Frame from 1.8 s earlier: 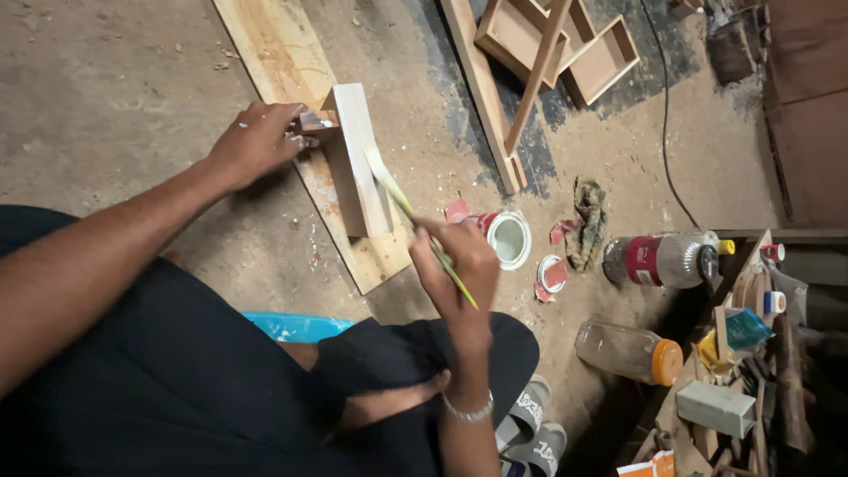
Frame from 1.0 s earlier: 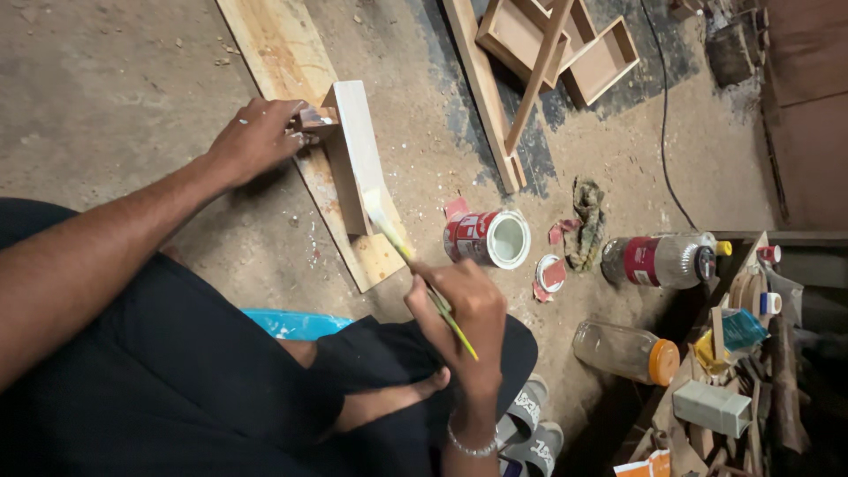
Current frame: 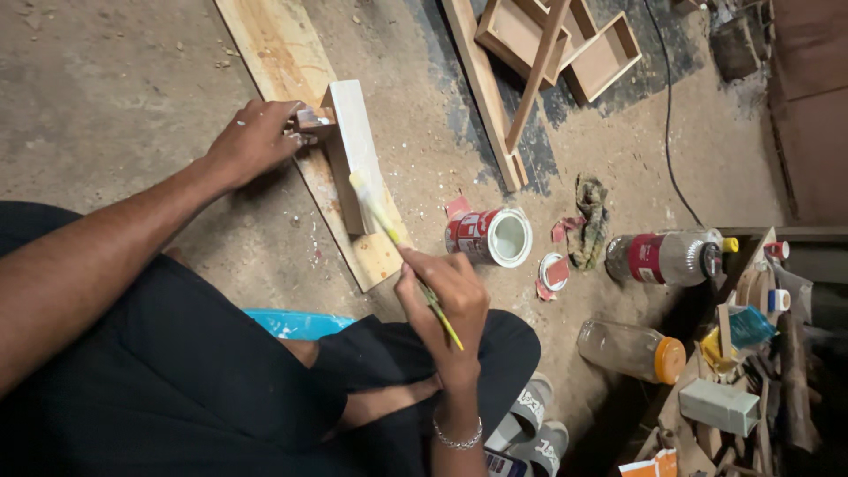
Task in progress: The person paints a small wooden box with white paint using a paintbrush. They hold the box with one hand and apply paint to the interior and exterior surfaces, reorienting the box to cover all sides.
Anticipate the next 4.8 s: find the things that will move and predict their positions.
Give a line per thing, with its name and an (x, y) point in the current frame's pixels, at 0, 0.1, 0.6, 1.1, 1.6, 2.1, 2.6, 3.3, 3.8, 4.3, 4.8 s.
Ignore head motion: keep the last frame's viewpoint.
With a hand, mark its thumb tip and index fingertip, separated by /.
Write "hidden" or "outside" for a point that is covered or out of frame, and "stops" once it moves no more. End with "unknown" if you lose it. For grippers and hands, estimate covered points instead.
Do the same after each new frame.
yellow-green paintbrush: (407, 261) (409, 273) (418, 235) (417, 250) (420, 266) (426, 294) (421, 287) (453, 267) (408, 210) (426, 259) (434, 310)
left hand: (294, 141)/(299, 124) (298, 137)/(298, 100) (298, 139)/(301, 119) (301, 140)/(305, 112) (297, 139)/(302, 121) (300, 137)/(303, 105) (300, 138)/(305, 114) (300, 140)/(305, 118) (305, 137)/(305, 105) (300, 141)/(303, 121) (300, 138)/(301, 114)
right hand: (407, 277)/(406, 255) (406, 281)/(402, 259) (418, 253)/(426, 227) (411, 259)/(414, 243) (413, 281)/(416, 263) (418, 297)/(419, 281) (416, 307)/(420, 288) (440, 251)/(440, 243) (410, 217)/(407, 202) (425, 264)/(425, 246) (430, 311)/(430, 293)

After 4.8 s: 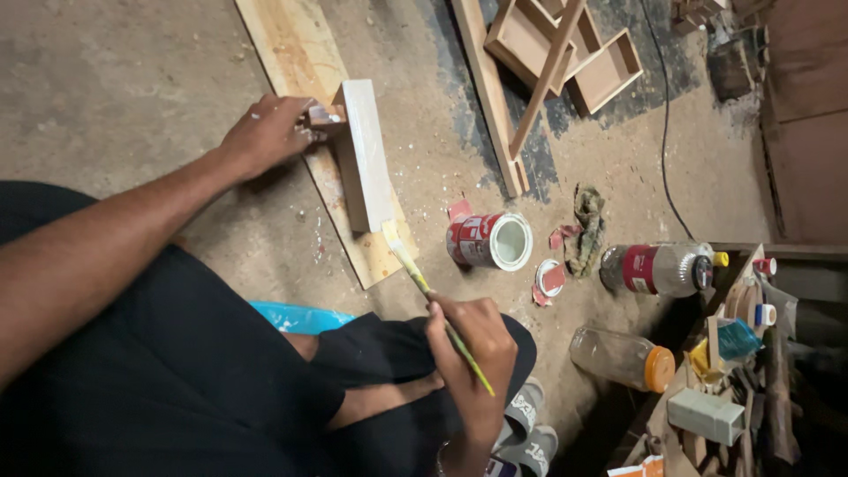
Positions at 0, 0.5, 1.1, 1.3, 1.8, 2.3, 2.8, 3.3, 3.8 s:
yellow-green paintbrush: (437, 309) (435, 319) (437, 329) (428, 331) (432, 272) (412, 270) (392, 161) (458, 275) (417, 270)
right hand: (433, 310)/(434, 292) (431, 325)/(435, 308) (430, 331)/(432, 313) (425, 334)/(428, 316) (434, 284)/(437, 264) (409, 280)/(412, 265) (394, 184)/(396, 162) (456, 282)/(459, 258) (407, 279)/(411, 265)

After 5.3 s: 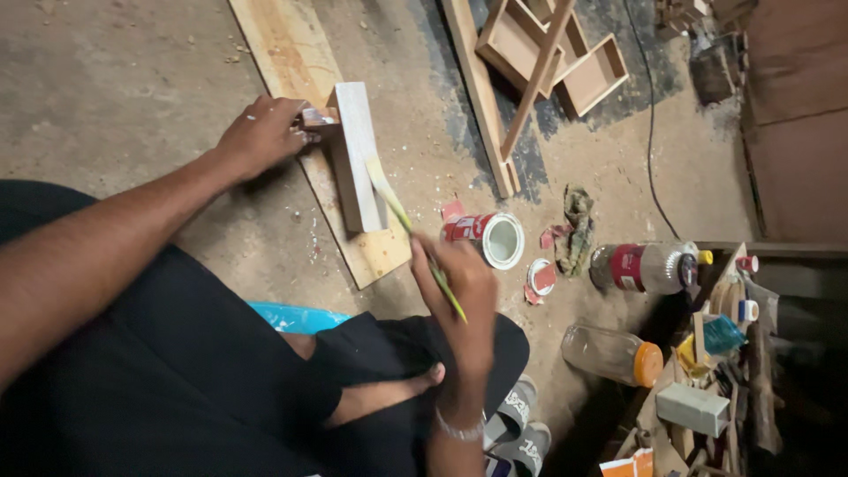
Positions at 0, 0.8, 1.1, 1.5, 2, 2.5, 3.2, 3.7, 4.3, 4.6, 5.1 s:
yellow-green paintbrush: (416, 240) (414, 315) (463, 336) (560, 325) (523, 268) (545, 304) (432, 261) (419, 266) (436, 277) (433, 287) (439, 274)
left hand: (307, 135)/(307, 108) (299, 136)/(301, 117) (298, 135)/(301, 117) (310, 151)/(298, 132) (308, 139)/(294, 114) (308, 139)/(288, 124) (315, 138)/(288, 127) (317, 136)/(296, 117) stops
right hand: (416, 250)/(419, 235) (411, 327)/(411, 309) (466, 346)/(472, 326) (568, 341)/(562, 320) (531, 265)/(527, 263) (552, 303)/(549, 298) (441, 292)/(444, 270) (422, 291)/(424, 275) (435, 304)/(439, 285) stops

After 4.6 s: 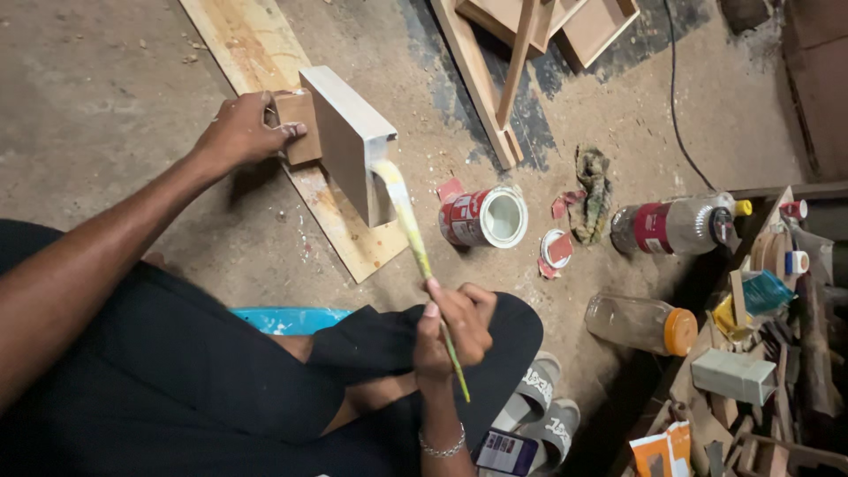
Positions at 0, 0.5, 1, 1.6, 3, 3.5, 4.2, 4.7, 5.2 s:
yellow-green paintbrush: (427, 277) (431, 263) (418, 264) (426, 314) (426, 335) (435, 294) (413, 287) (453, 285) (453, 305)
right hand: (431, 296)/(431, 274) (435, 295)/(435, 274) (425, 288)/(425, 271) (429, 320)/(426, 304) (432, 331)/(423, 318) (435, 301)/(435, 276) (415, 302)/(413, 282) (453, 281)/(447, 264) (455, 310)/(449, 293)

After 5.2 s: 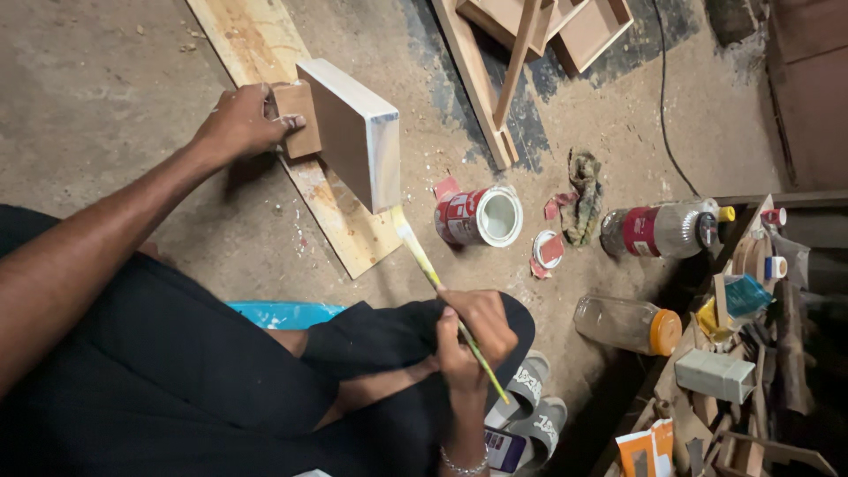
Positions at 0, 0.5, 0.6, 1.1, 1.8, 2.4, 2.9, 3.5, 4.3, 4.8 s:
small wooden box, partly painted white: (350, 134) (346, 134) (349, 135) (351, 139) (358, 134) (378, 130) (376, 132) (354, 138) (333, 144) (335, 141)
yellow-green paintbrush: (449, 302) (448, 262) (441, 265) (453, 290) (466, 314) (457, 290) (473, 220) (463, 245) (435, 265) (444, 288)
left hand: (302, 123)/(276, 109) (305, 123)/(278, 106) (304, 124)/(276, 107) (303, 124)/(289, 100) (304, 123)/(294, 100) (321, 122)/(307, 100) (319, 124)/(313, 94) (305, 124)/(290, 100) (295, 125)/(278, 94) (297, 124)/(281, 91)
right hand: (451, 307)/(446, 290) (452, 274)/(447, 250) (450, 282)/(445, 260) (451, 283)/(442, 266) (463, 302)/(456, 288) (465, 293)/(456, 272) (476, 236)/(472, 207) (463, 248)/(458, 228) (435, 268)/(435, 253) (438, 286)/(435, 270)

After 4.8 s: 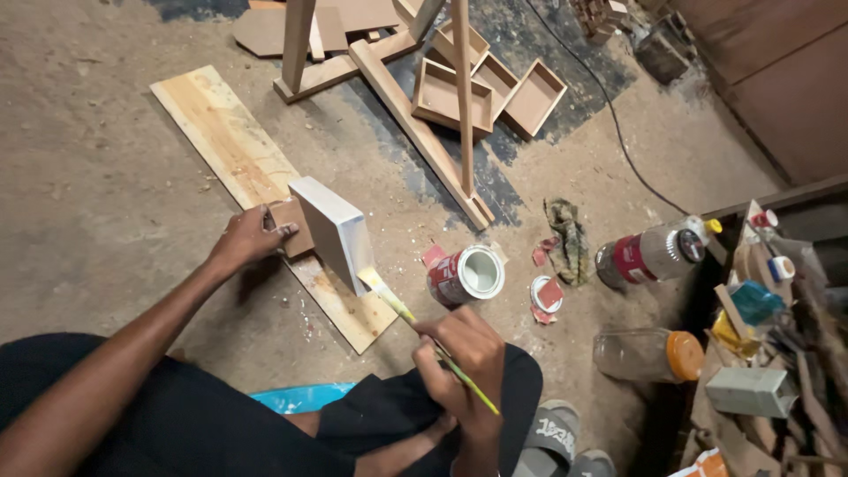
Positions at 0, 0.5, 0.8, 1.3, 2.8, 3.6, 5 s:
small wooden box, partly painted white: (333, 235) (331, 227) (319, 210) (301, 194) (269, 219) (263, 235) (288, 235)
yellow-green paintbrush: (429, 341) (451, 346) (416, 317) (422, 294) (523, 298) (530, 302) (532, 309)
left hand: (297, 227)/(282, 203) (298, 221)/(283, 205) (288, 219)/(284, 226) (281, 220)/(281, 227) (270, 248)/(276, 258) (276, 256)/(273, 239) (270, 274)/(290, 257)
right hand: (424, 339)/(418, 325) (444, 337)/(435, 323) (421, 322)/(414, 307) (423, 303)/(418, 287) (522, 292)/(518, 289) (530, 296)/(527, 295) (530, 296)/(527, 297)

